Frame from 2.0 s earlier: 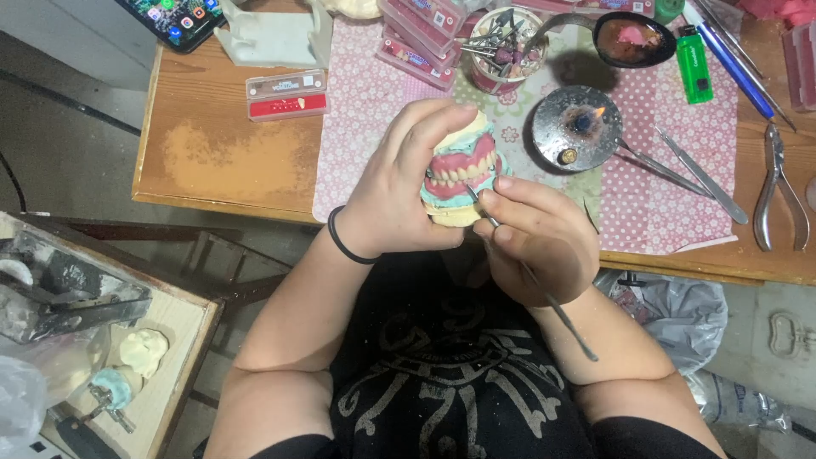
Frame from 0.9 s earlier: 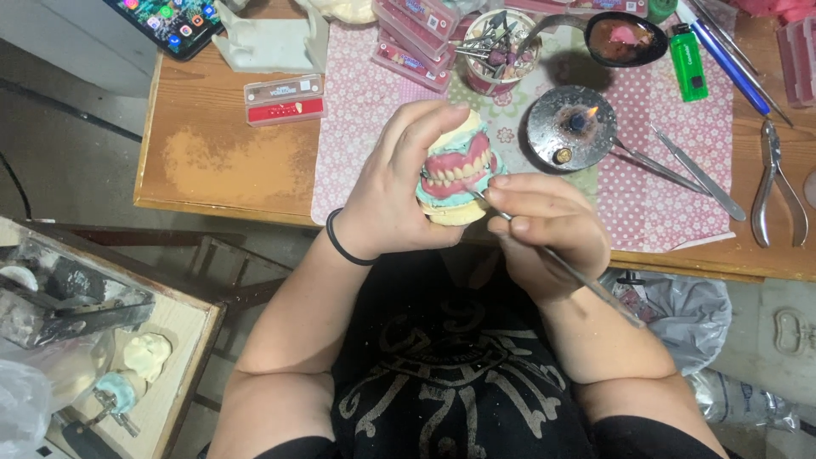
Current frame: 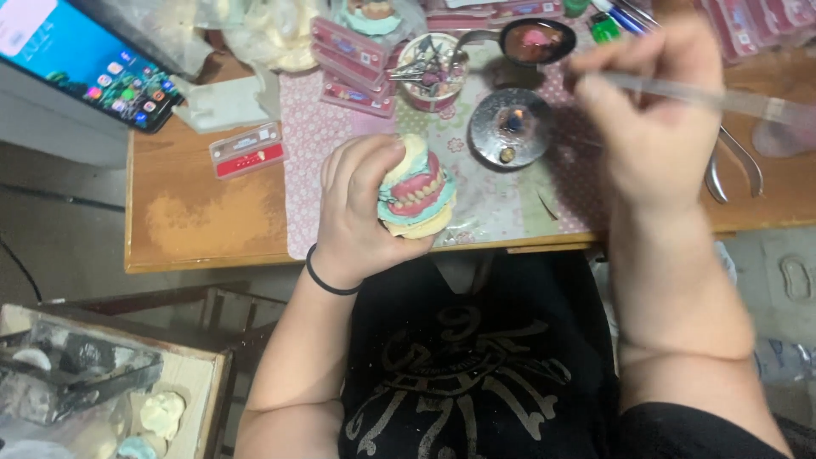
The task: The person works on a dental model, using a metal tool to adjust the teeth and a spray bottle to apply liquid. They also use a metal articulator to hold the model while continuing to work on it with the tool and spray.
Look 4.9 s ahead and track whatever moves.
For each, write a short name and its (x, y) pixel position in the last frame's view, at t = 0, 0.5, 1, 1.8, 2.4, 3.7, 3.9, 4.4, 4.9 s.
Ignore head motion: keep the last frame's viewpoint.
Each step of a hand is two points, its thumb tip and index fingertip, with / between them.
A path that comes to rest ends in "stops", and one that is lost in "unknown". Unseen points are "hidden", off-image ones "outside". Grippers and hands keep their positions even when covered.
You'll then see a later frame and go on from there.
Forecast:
dental model with pink wax dentures on articulator: (416, 189) (426, 183) (431, 178) (434, 166) stops
long metal wax spatula: (708, 98) outside (708, 98) (536, 213) (528, 220) (523, 225) (523, 227) (535, 218) (542, 206)
left hand: (437, 216)/(400, 152) (457, 218)/(411, 139) (446, 214)/(415, 131) (462, 200)/(415, 115) (467, 196)/(421, 114) (460, 201)/(422, 115) (463, 202)/(422, 116) (461, 203)/(423, 119) (456, 195)/(422, 119)
right hand: (579, 73)/(630, 59) (597, 4)/(591, 6) (597, 81)/(637, 86) (469, 184)/(490, 189) (464, 184)/(484, 195) (462, 188)/(473, 202) (464, 185)/(472, 203) (468, 185)/(484, 196) (476, 182)/(495, 190)

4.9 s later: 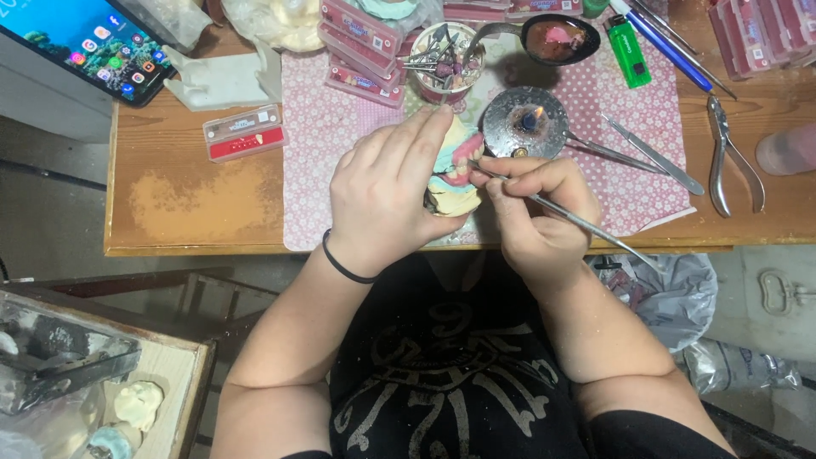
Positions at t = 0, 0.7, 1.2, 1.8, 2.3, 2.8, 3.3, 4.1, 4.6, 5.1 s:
dental model with pink wax dentures on articulator: (455, 166) (456, 164) (457, 165) (459, 166) (460, 165) (460, 165) (460, 168) (407, 150) (446, 164) (451, 163)
long metal wax spatula: (562, 213) (574, 204) (580, 203) (575, 209) (582, 196) (587, 189) (611, 194) (628, 201) (620, 201) (709, 15)
left hand: (469, 195)/(444, 114) (475, 198)/(445, 114) (475, 195)/(446, 112) (477, 191)/(449, 113) (476, 196)/(449, 113) (476, 195)/(450, 114) (487, 217)/(446, 117) (444, 185)/(373, 100) (478, 201)/(427, 114) (481, 202)/(432, 112)
right hand: (494, 184)/(515, 193) (500, 176)/(522, 182) (503, 180)/(529, 186) (501, 181)/(524, 187) (508, 176)/(533, 182) (509, 171)/(536, 176) (536, 174)/(558, 176) (554, 188)/(578, 189) (549, 189)/(569, 195) (651, 16)/(667, 36)

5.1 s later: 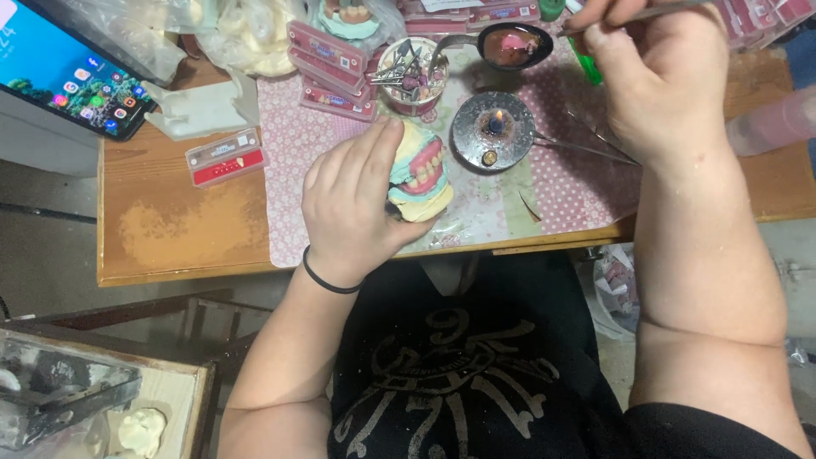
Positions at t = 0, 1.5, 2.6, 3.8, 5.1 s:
long metal wax spatula: (644, 15) (529, 222) (503, 238) (503, 239) (504, 216)
left hand: (451, 207)/(395, 126) (436, 206)/(388, 136) (433, 204)/(393, 133) (444, 220)/(395, 136) (442, 213)/(394, 138)
right hand: (592, 20)/(608, 37) (469, 202)/(494, 206) (444, 212)/(469, 218) (442, 219)/(469, 222) (465, 211)/(496, 209)

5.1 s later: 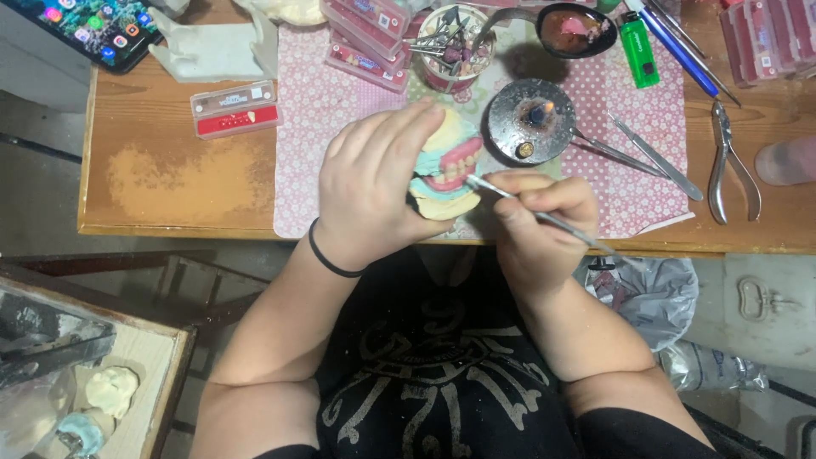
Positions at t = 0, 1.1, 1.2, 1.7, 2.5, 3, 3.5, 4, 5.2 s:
dental model with pink wax dentures on articulator: (446, 163) (420, 179) (421, 175) (424, 176) (428, 174) (430, 172) (433, 168) (441, 164) (450, 165)
long metal wax spatula: (542, 214) (544, 255) (542, 255) (537, 242) (522, 258) (530, 244) (515, 256) (522, 244) outside
left hand: (477, 202)/(438, 112) (452, 220)/(412, 128) (452, 220)/(415, 126) (458, 226)/(420, 124) (457, 198)/(426, 125) (465, 215)/(426, 121) (474, 218)/(435, 121) (476, 206)/(439, 116) (460, 221)/(450, 101)
right hand: (500, 203)/(533, 206) (473, 223)/(507, 228) (473, 220)/(505, 226) (476, 214)/(506, 220) (462, 218)/(493, 229) (475, 216)/(506, 223) (457, 223)/(489, 231) (458, 207)/(487, 221) (638, 10)/outside

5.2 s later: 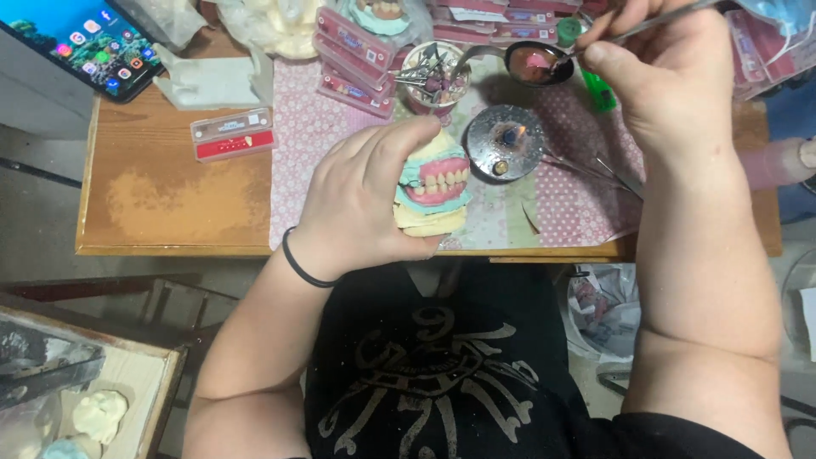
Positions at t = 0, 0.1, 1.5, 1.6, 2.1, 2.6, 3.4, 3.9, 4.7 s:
dental model with pink wax dentures on articulator: (432, 182) (435, 181) (435, 219) (433, 218) (430, 220) (429, 218) (428, 219) (425, 205) (430, 174)
long metal wax spatula: (635, 31) (635, 25) (586, 184) (582, 186) (577, 189) (572, 178) (570, 202) (685, 111) (631, 13)
left hand: (443, 232)/(431, 127) (448, 234)/(436, 123) (423, 263)/(474, 151) (423, 262)/(474, 153) (420, 263)/(461, 161) (421, 258)/(455, 161) (416, 260)/(450, 158) (421, 250)/(448, 148) (431, 230)/(432, 113)
right hand: (586, 50)/(616, 35) (586, 46)/(614, 37) (501, 200)/(529, 186) (496, 200)/(526, 190) (495, 206)/(523, 194) (503, 196)/(525, 183) (489, 207)/(521, 196) (608, 82)/(642, 91) (592, 14)/(582, 34)

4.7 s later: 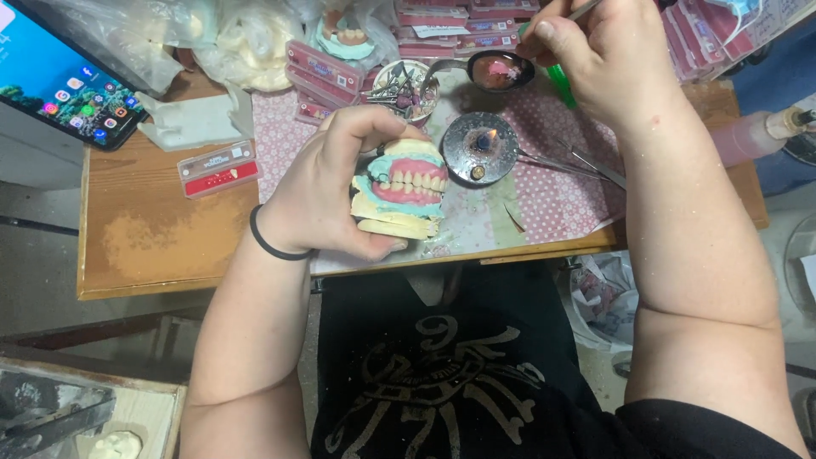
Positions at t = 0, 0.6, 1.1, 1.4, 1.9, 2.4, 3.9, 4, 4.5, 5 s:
dental model with pink wax dentures on articulator: (402, 186) (400, 183) (396, 203) (403, 220) (405, 217) (377, 231) (362, 226) (360, 226) (356, 228) (356, 211)
long metal wax spatula: (576, 14) (614, 8) (571, 117) (574, 124) stops
spray bottle with pink liquid: (752, 134) (752, 134) (752, 134) (752, 134) (753, 143) (481, 235) (443, 243) (443, 242) (442, 234) (458, 233)
left hand: (410, 240)/(395, 129) (406, 236)/(389, 124) (413, 252)/(367, 174) (408, 277)/(360, 198) (394, 275)/(352, 179) (352, 273)/(345, 154) (320, 252)/(327, 153) (318, 251)/(325, 152) (312, 251)/(322, 153) (341, 272)/(305, 158)
right hand: (542, 18)/(536, 38) outside/(548, 20) (593, 134)/(594, 117) (697, 133)/(710, 141) (716, 146)/(780, 129) (464, 273)/(487, 198) (431, 271)/(443, 211) (433, 270)/(443, 210) (433, 267)/(445, 203) (450, 268)/(456, 208)

